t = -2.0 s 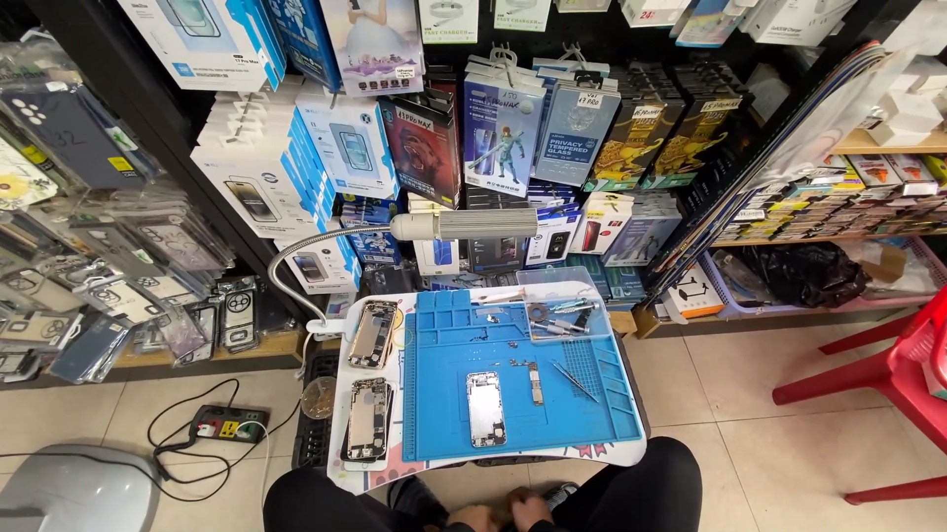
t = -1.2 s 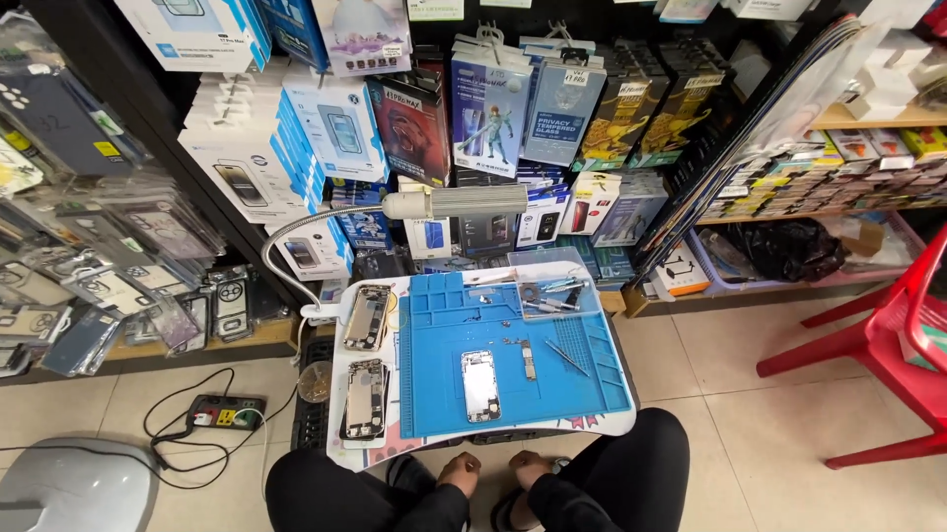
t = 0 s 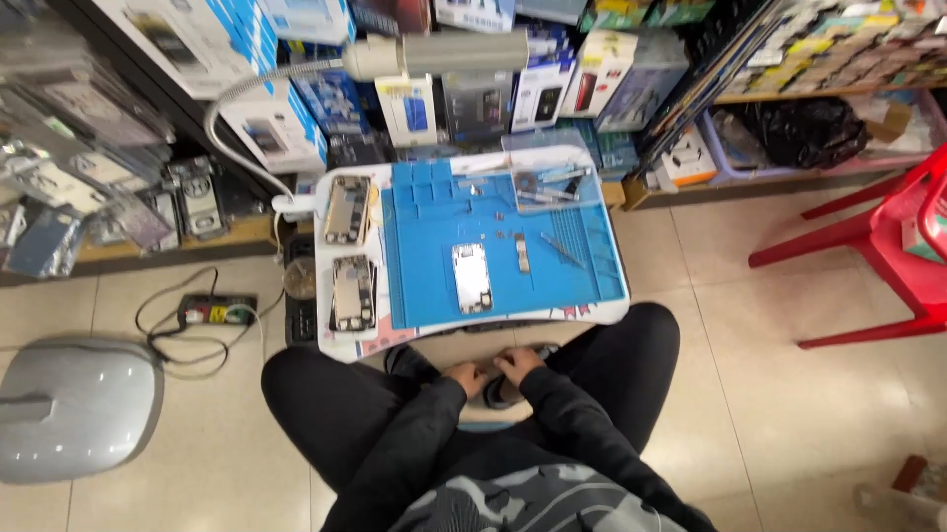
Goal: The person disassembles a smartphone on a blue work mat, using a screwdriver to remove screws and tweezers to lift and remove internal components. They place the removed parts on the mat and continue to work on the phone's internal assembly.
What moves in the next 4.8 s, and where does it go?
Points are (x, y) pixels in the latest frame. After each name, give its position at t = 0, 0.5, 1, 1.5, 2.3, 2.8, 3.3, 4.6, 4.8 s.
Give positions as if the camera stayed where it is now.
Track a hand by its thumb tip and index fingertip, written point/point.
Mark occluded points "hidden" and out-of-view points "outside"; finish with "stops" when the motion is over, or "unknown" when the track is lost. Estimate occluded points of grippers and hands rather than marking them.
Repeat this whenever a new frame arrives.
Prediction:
metal tweezers: (561, 248) (561, 248) (561, 248) (561, 248) (543, 229) (487, 240) stops
left hand: (489, 376)/(483, 373) (489, 376)/(487, 372) (496, 373)/(495, 370) (472, 317)/(473, 318) (480, 292)/(472, 264) (481, 293)/(470, 261) (479, 293)/(470, 261) (483, 283)/(468, 251) (482, 281)/(468, 250)
right hand: (494, 358)/(497, 359) (487, 357)/(490, 367) (501, 354)/(505, 370) (541, 280)/(543, 281) (539, 234)/(539, 228) (486, 242)/(486, 239) stops

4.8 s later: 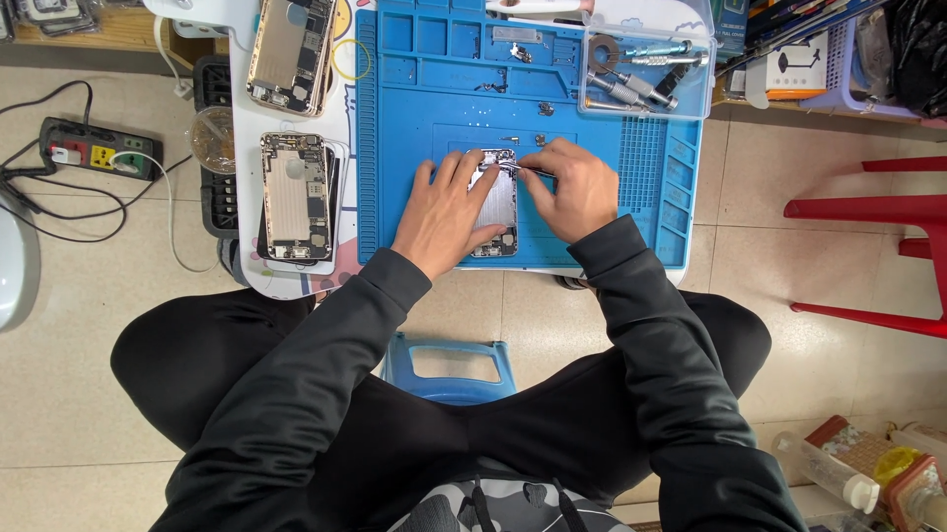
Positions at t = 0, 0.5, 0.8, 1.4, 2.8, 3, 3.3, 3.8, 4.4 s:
metal tweezers: (530, 170) (533, 169) (534, 169) (538, 167) (554, 111) (554, 112) (556, 113) (556, 118) (652, 166)
tiny metal phone bracket: hidden (504, 164) (506, 164) (510, 162) (523, 104) stops
left hand: (504, 227)/(493, 172) (494, 166)/(497, 166) (490, 164)/(497, 170) (497, 164)/(505, 172) (492, 209)/(488, 173) stops
right hand: (525, 167)/(522, 165) (525, 167)/(523, 168) (527, 172)/(523, 172) (540, 161)/(528, 162) (556, 106)/(548, 101) (556, 108)/(548, 103) (558, 111)/(552, 107) (554, 112)/(546, 106) (650, 166)/(647, 153)

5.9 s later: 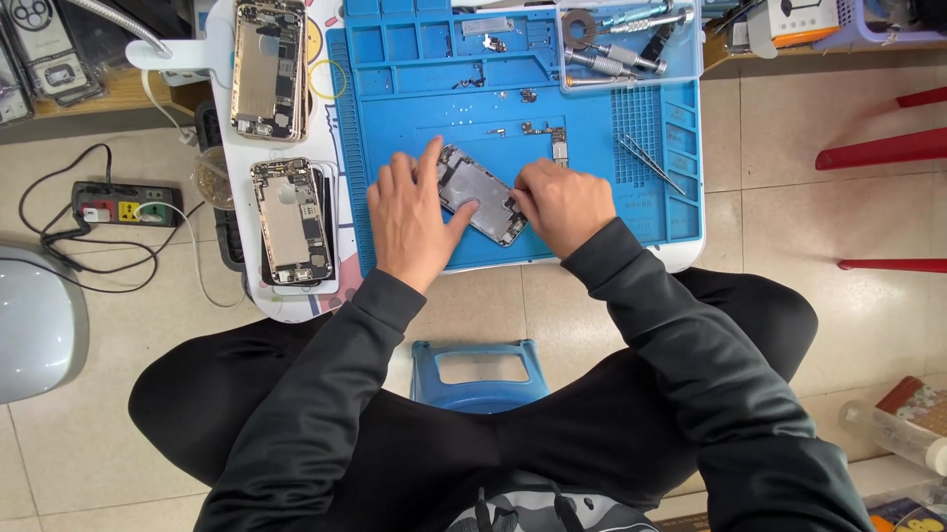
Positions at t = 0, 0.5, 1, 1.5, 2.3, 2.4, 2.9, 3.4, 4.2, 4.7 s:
silver precision screwdriver: (632, 58) (632, 58) (632, 58) (628, 51) (555, 135) (551, 133) (527, 138) (526, 141) (501, 146) (501, 150)
left hand: (474, 207)/(439, 145) (470, 206)/(432, 165) (506, 218)/(499, 163) (506, 215)/(503, 170) (500, 216)/(501, 179) stops
right hand: (520, 189)/(527, 192) (496, 163)/(502, 165) (637, 44)/(642, 44) (622, 44)/(633, 39) (542, 142)/(541, 136) (537, 143)/(538, 137) (511, 146)/(512, 139) (507, 150)/(509, 144) (484, 140)/(491, 125) (497, 146)/(490, 133)

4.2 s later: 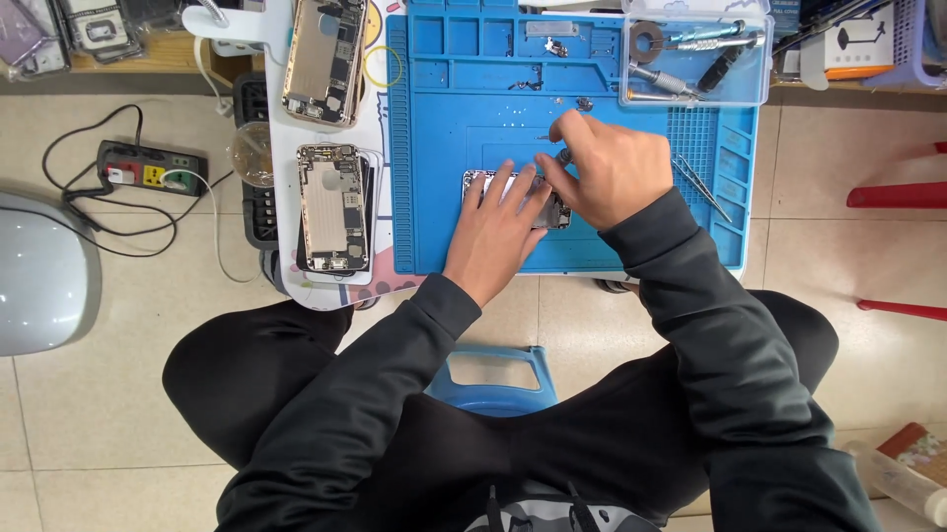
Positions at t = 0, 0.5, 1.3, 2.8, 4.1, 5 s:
silver precision screwdriver: (564, 157) (565, 160) (573, 159) (570, 166) (584, 174) (565, 183)
right hand: (547, 148)/(558, 134) (560, 156)/(555, 141) (572, 144)/(562, 136) (567, 164)/(562, 149) (571, 182)/(577, 157) (559, 179)/(560, 170)

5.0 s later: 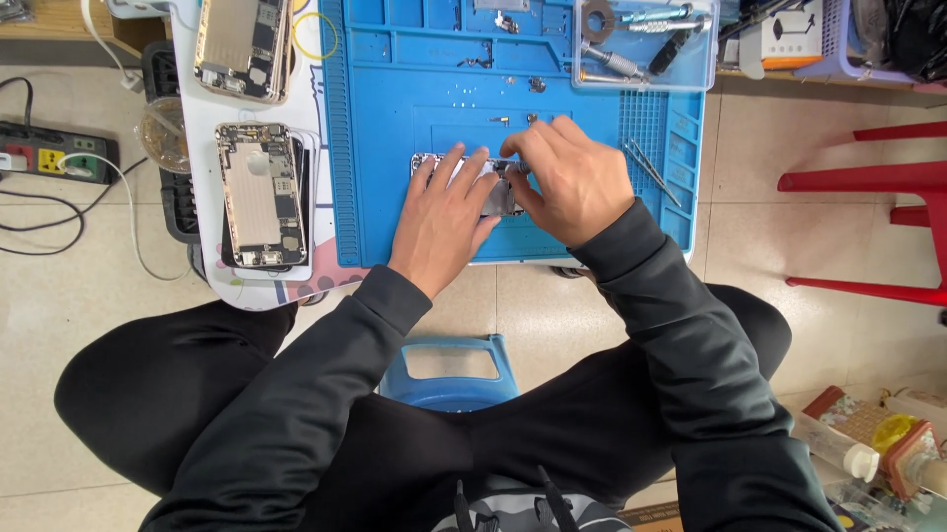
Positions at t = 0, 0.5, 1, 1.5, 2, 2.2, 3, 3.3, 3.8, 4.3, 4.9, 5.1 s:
silver precision screwdriver: (518, 167) (518, 165) (517, 166) (516, 169) (525, 165) (524, 166) (563, 154) (546, 167) (544, 166) (538, 171) (539, 168) (530, 174)
right hand: (512, 163)/(512, 154) (516, 166)/(521, 155) (518, 170)/(516, 158) (518, 174)/(518, 160) (522, 171)/(524, 158) (521, 174)/(522, 162) (548, 159)/(556, 145) (534, 171)/(540, 154) (529, 170)/(537, 155) (526, 170)/(536, 158) (533, 172)/(534, 161) (529, 180)/(531, 163)

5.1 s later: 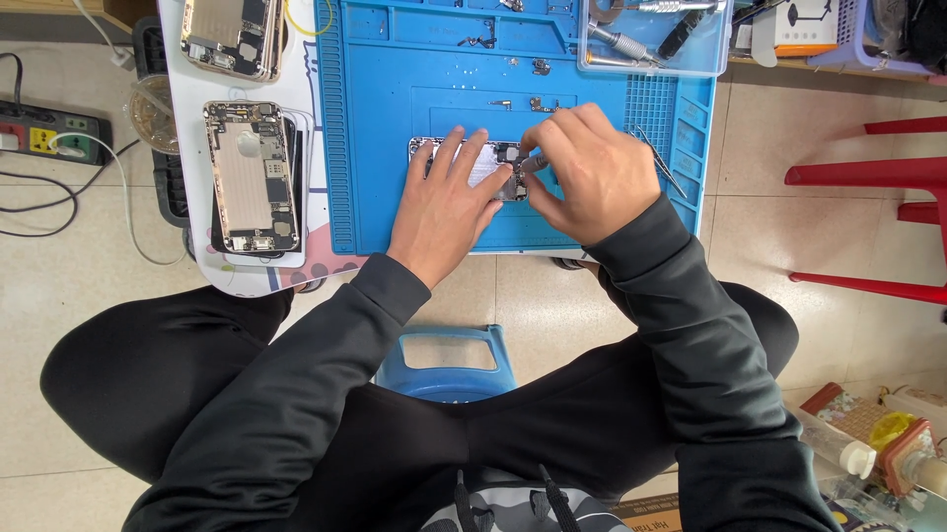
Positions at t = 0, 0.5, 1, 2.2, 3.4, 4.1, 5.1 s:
silver precision screwdriver: (531, 163) (533, 160) (532, 162) (541, 159) (553, 134) (548, 133) (550, 122)
right hand: (530, 169)/(532, 150) (530, 165)/(534, 154) (529, 167)/(531, 151) (543, 168)/(535, 156) (538, 122)/(552, 117) (536, 128)/(551, 114) (525, 127)/(552, 110)

